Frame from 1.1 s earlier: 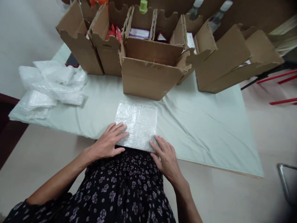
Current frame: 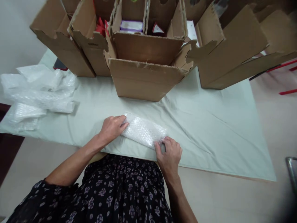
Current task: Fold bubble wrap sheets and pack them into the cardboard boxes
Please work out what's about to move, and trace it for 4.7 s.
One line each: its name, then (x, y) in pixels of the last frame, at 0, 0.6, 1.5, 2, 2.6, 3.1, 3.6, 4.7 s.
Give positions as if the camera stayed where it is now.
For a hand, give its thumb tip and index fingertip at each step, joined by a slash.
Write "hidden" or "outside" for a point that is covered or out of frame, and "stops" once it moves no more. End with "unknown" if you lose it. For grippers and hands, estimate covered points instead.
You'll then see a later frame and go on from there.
bubble wrap sheet: (144, 132) (142, 134) (128, 128) (129, 127) (129, 124) (133, 122) (131, 130) hidden
cardboard box with cracker packet: (146, 70) (146, 70) (146, 70) (146, 70) (146, 70) (146, 70) (146, 70) (151, 76)
left hand: (126, 123)/(123, 123) (127, 122)/(123, 123) (123, 148)/(129, 142) (121, 142)/(126, 135) (123, 141)/(126, 135) (128, 122)/(127, 116) (132, 131)/(135, 125) (121, 87)/(131, 83)
right hand: (157, 142)/(159, 141) (157, 133)/(159, 134) (140, 143)/(136, 139) (145, 147)/(145, 140) (135, 139)/(128, 136) (135, 135)/(131, 128) (136, 136)/(136, 126) unknown

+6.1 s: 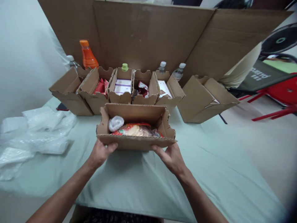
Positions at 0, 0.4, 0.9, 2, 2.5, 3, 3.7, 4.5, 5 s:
bubble wrap sheet: (116, 124) (117, 125) (140, 138) (181, 134) (191, 134) hidden hidden hidden hidden
cardboard box with cracker packet: (135, 130) (157, 128) (163, 137) (187, 128) (191, 124) (184, 107) (184, 104) (181, 100) (181, 100)
cardboard box with white and brown carton: (167, 92) (167, 92) (167, 92) (167, 92) (167, 92) (167, 92) (167, 92) (164, 94) (198, 162)
left hand: (115, 142)/(113, 134) (115, 151)/(111, 129) (151, 171)/(128, 137) (173, 156)/(168, 136) (183, 158)/(175, 135) (170, 145)/(170, 130) (158, 147)/(163, 140) (155, 145)/(160, 137) (142, 149)/(137, 131)
right hand: (149, 143)/(156, 120) (165, 152)/(164, 135) (199, 146)/(190, 128) unknown

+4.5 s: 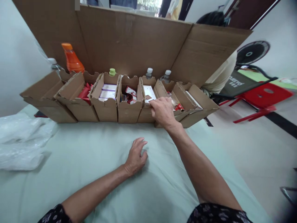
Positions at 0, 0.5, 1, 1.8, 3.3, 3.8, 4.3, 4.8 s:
cardboard box with white and brown carton: (150, 99) (179, 173) (163, 164) (132, 122) (112, 124) stops
small bubble wrap sheet: hidden hidden hidden (16, 155) (89, 188) (80, 187) (93, 181) (93, 182)
large bubble wrap sheet: (23, 149) (23, 149) (23, 149) (23, 149) (23, 149) (23, 149) (23, 149) (64, 151)
left hand: (143, 152)/(147, 143) (126, 158)/(122, 139) (131, 166)/(125, 142) (88, 158)/(90, 144) (73, 181)/(79, 177) (50, 178)/(62, 173) outside (7, 187)/(16, 183)
right hand: (153, 108)/(150, 106) outside/(214, 216) (174, 199)/(178, 184) (130, 148)/(134, 143) (104, 190)/(99, 197) (76, 196)/(84, 173) (82, 184)/(88, 185) (77, 180)/(82, 178)

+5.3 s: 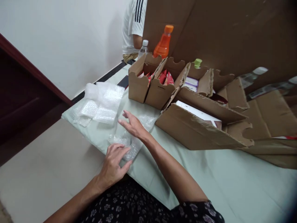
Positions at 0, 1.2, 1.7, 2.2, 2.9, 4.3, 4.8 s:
large bubble wrap sheet: (132, 138) (168, 182) (168, 182) (173, 192) (188, 173) (193, 179) (186, 181)
left hand: (129, 158)/(132, 149) (150, 130)/(147, 115) (165, 128)/(165, 112) (133, 157)/(131, 156) (155, 137)/(159, 132) (146, 162)/(149, 145) (145, 174)/(152, 160)
right hand: (119, 120)/(120, 113) (208, 161)/(211, 153) (201, 142)/(202, 136) (195, 188)/(193, 183) (220, 185)/(222, 177) (210, 214)/(222, 198) (210, 215)/(197, 201)

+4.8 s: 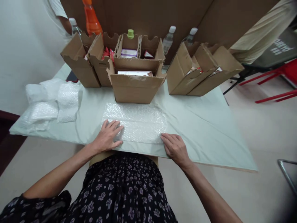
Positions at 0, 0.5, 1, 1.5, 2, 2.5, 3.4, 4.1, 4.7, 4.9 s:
large bubble wrap sheet: (135, 123) (141, 130) (141, 128) (141, 130) (129, 136) (109, 124) (115, 124) (113, 126) (117, 124) (113, 130)
left hand: (120, 139)/(122, 128) (111, 129)/(110, 131) (112, 123)/(111, 124) (110, 124)/(109, 124) (117, 120)/(119, 113) (122, 147)/(115, 127) (119, 145)/(119, 140) (112, 139)/(112, 133) (109, 130)/(107, 124) (114, 132)/(117, 128)
right hand: (166, 140)/(159, 138) (178, 137)/(177, 138) (169, 129)/(170, 128) (167, 131)/(168, 131) (146, 150)/(150, 137) (129, 127)/(126, 125) (130, 137)/(126, 137) (123, 139)/(119, 136) (122, 129)/(120, 125) (120, 132)/(119, 129)

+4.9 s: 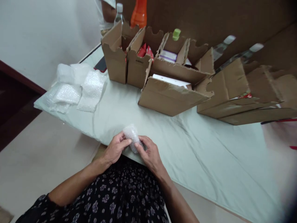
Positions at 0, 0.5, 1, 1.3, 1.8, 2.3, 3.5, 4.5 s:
cardboard box with white and brown carton: (172, 90) (172, 90) (172, 90) (172, 90) (172, 90) (172, 90) (233, 104) (204, 111)
large bubble wrap sheet: (132, 138) (164, 142) (232, 76) (223, 83) (196, 90) (193, 93) (279, 114) hidden
left hand: (132, 140)/(134, 135) (155, 137)/(158, 125) (182, 86)/(184, 83) (168, 95)/(178, 90) (161, 94)/(172, 88) (172, 80)/(178, 73) (176, 112)/(171, 79) (179, 151)/(192, 129)
right hand: (137, 142)/(135, 137) (167, 141)/(167, 140) (239, 76)/(246, 78) (227, 83)/(234, 84) (198, 88)/(202, 89) (208, 86)/(203, 88) (246, 124)/(240, 115) unknown

